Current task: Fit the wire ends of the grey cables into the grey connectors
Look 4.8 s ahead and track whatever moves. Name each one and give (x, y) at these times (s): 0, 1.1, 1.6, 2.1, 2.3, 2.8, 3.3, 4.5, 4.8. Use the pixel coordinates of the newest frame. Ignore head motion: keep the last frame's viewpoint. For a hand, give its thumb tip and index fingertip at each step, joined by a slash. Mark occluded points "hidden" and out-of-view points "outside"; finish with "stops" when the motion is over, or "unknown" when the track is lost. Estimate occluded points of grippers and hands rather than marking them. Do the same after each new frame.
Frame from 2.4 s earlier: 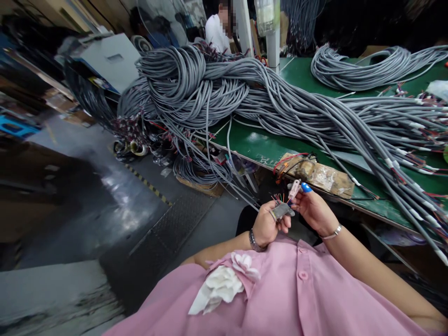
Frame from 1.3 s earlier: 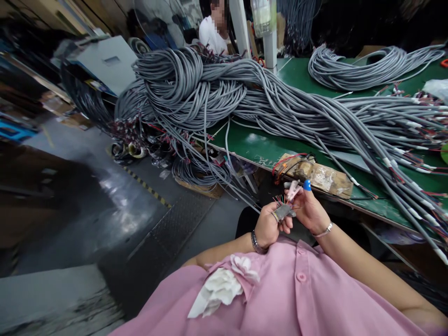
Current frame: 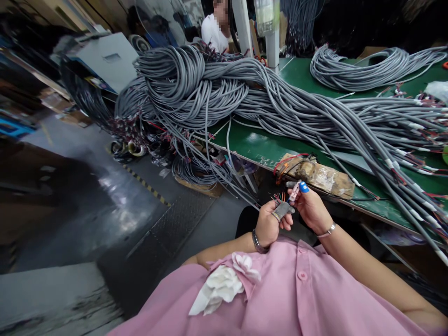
grey cable with coloured wire ends: (280, 205) (284, 217) (282, 215) (279, 210) (285, 208) (283, 210) (279, 205) (264, 205) (265, 204)
left hand: (286, 204)/(288, 212) (292, 219)/(291, 227) (289, 215)/(289, 226) (287, 211)/(288, 221) (292, 207)/(292, 217) (290, 210)/(290, 218) (283, 208)/(282, 211) (271, 205)/(272, 212) (270, 205)/(272, 211)
right hand: (301, 184)/(294, 189) (292, 211)/(293, 214) (294, 213)/(293, 214) (309, 187)/(298, 195) (303, 184)/(294, 191) (309, 183)/(295, 192) (303, 186)/(294, 191) (306, 192)/(300, 201) (305, 195)/(302, 203)

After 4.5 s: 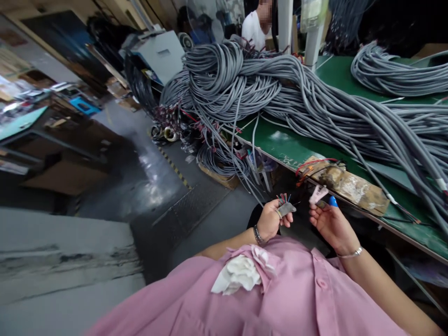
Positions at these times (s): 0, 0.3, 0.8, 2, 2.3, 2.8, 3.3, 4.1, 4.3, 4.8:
bunch of long grey cables: (364, 117) (364, 117) (364, 117) (364, 117) (364, 117) (364, 117) (399, 103) hidden hidden outside
left hand: (291, 206)/(290, 212) (289, 205)/(290, 211) (295, 204)/(293, 205) (299, 208)/(301, 205) (318, 149)/(317, 145) (321, 129)/(329, 111) (353, 116)/(351, 103) outside outside (395, 57)/(392, 49)
right hand: (330, 199)/(321, 207) (328, 203)/(323, 210) (317, 214)/(313, 213) (401, 220)/(388, 208) (414, 204)/(410, 193) (424, 201)/(445, 184) (423, 205)/(427, 190) (417, 205)/(416, 193) (419, 206)/(416, 193) (409, 205)/(408, 192)

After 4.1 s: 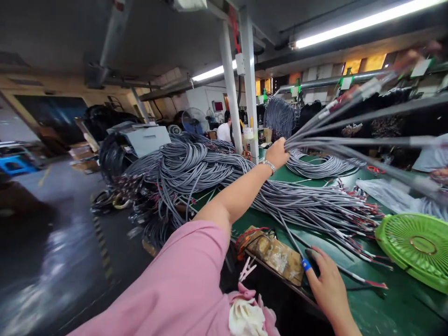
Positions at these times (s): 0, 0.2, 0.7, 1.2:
bunch of long grey cables: (290, 144) (298, 145) (261, 185) (261, 185)
left hand: (286, 153)/(286, 146) (297, 155)/(293, 148) (277, 166)/(276, 162) unknown

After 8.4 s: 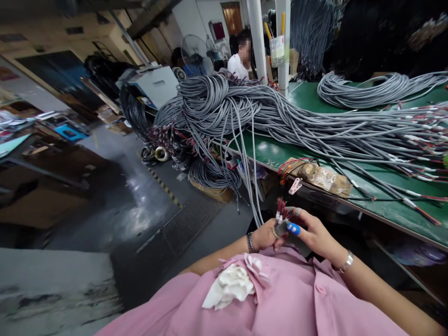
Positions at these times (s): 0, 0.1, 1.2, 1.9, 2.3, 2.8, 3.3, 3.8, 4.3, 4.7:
bunch of grey cables with white labels: (279, 222) (276, 221) (274, 218) (251, 203) (278, 208) (269, 205) (267, 205) (267, 203) (270, 205) (266, 205)
left hand: (290, 229)/(282, 245) (287, 227)/(282, 245) (282, 224)/(286, 233) (265, 202)/(272, 203) (293, 212)/(290, 217) (285, 206)/(285, 218) (283, 206)/(283, 217) (281, 203)/(282, 213) (287, 207)/(285, 214) (282, 205)/(283, 216)
right hand: (289, 227)/(284, 211) (288, 225)/(283, 213) (288, 210)/(284, 210) (286, 212)/(284, 215) (292, 206)/(294, 209) (288, 205)/(287, 206) (285, 204)/(286, 208) (284, 202)/(285, 204) stops

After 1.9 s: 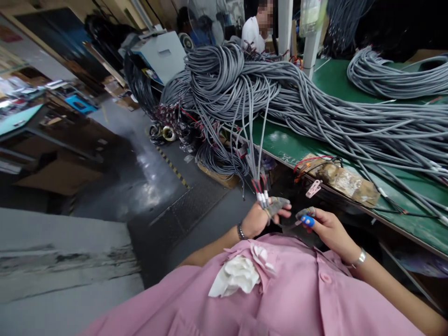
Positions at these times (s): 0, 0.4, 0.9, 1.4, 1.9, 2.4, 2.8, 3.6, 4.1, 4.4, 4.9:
bunch of grey cables with white labels: (265, 204) (293, 212) (283, 208) (282, 208) (281, 205) (284, 208) (280, 208) (277, 204) (281, 208) (278, 207) (277, 206)
left hand: (281, 206)/(286, 205) (311, 220)/(306, 223) (302, 213)/(299, 222) (300, 212)/(297, 222) (297, 207)/(296, 217) (304, 213)/(299, 219) (298, 211)/(297, 221) (295, 207)/(293, 217) (299, 210)/(296, 223) (297, 209)/(295, 220) (295, 207)/(292, 216)
right hand: (303, 219)/(299, 220) (310, 213)/(310, 215) (306, 212)/(303, 211) (302, 210)/(301, 213) stops

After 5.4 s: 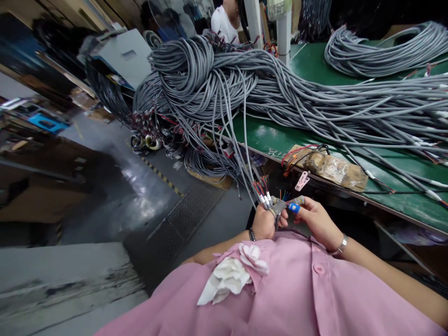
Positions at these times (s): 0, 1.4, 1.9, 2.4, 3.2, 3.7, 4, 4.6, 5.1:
bunch of grey cables with white labels: (266, 203) (269, 204) (275, 194) (279, 192) (276, 197) (277, 193) stops
left hand: (285, 202)/(284, 208) (285, 205)/(283, 215) (292, 201)/(289, 207) (296, 199)/(292, 205) (294, 201)/(292, 208) (296, 199)/(294, 205) (295, 201)/(293, 206) (296, 197)/(293, 202) (294, 196)/(294, 202)
right hand: (292, 206)/(292, 208) (295, 201)/(298, 205) (310, 179)/(299, 188) (311, 174)/(301, 181) (310, 179)/(302, 185) (313, 172)/(300, 179) (319, 173)/(301, 182) (312, 176)/(303, 183) (311, 177)/(303, 179)

